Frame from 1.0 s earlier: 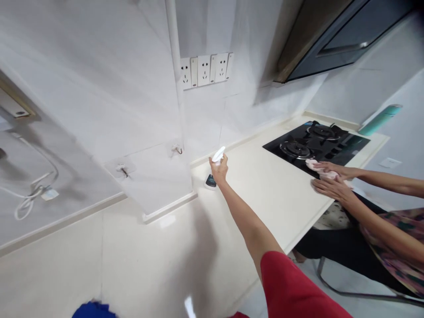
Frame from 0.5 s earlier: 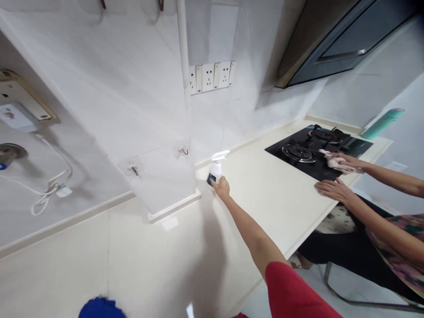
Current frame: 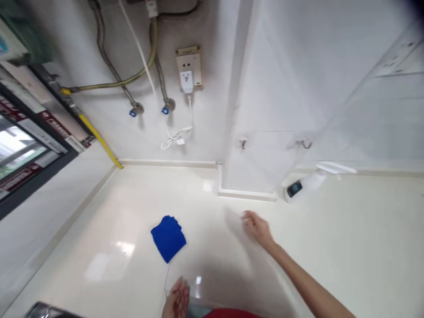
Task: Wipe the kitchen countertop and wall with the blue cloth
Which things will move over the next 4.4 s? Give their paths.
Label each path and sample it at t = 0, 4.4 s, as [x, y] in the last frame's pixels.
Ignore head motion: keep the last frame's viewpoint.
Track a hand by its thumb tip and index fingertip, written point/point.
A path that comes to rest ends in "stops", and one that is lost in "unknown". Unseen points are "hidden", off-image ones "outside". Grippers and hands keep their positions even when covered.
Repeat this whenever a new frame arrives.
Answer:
blue cloth: [168, 238] [162, 190]
left hand: [178, 290]/[178, 281] [110, 291]/[94, 293]
right hand: [251, 219]/[246, 213] [154, 190]/[159, 181]

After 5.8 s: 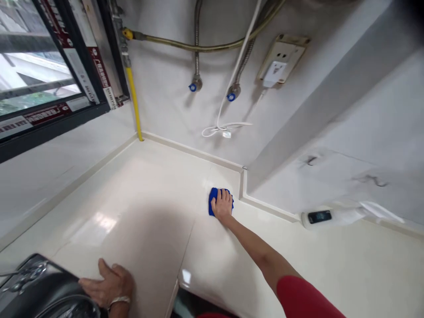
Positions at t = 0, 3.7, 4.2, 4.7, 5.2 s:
blue cloth: [221, 201] outside [263, 283] [175, 264] [240, 252]
right hand: [215, 200]/[219, 191] outside/[372, 317] [248, 283]/[256, 259] [164, 277]/[161, 253] [236, 251]/[236, 235]

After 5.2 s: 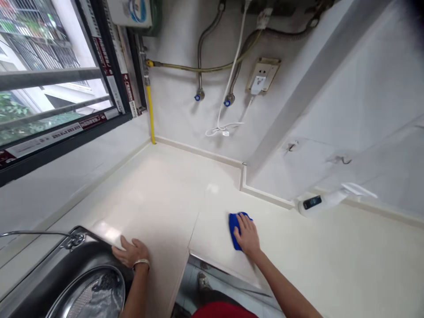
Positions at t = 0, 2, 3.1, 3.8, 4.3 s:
blue cloth: [240, 230] [153, 232] [186, 168] [124, 209] [180, 212]
left hand: [133, 239]/[121, 237] [124, 250]/[116, 247] [121, 226]/[124, 227] [114, 232]/[124, 236] [115, 229]/[126, 234]
right hand: [236, 228]/[236, 216] [146, 244]/[136, 230] [181, 166]/[185, 160] [116, 217]/[109, 207] [179, 221]/[169, 210]

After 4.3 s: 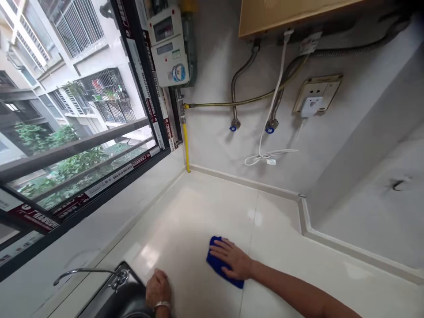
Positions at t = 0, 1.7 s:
blue cloth: [225, 261] [143, 262]
right hand: [224, 272]/[211, 254] [140, 277]/[128, 271]

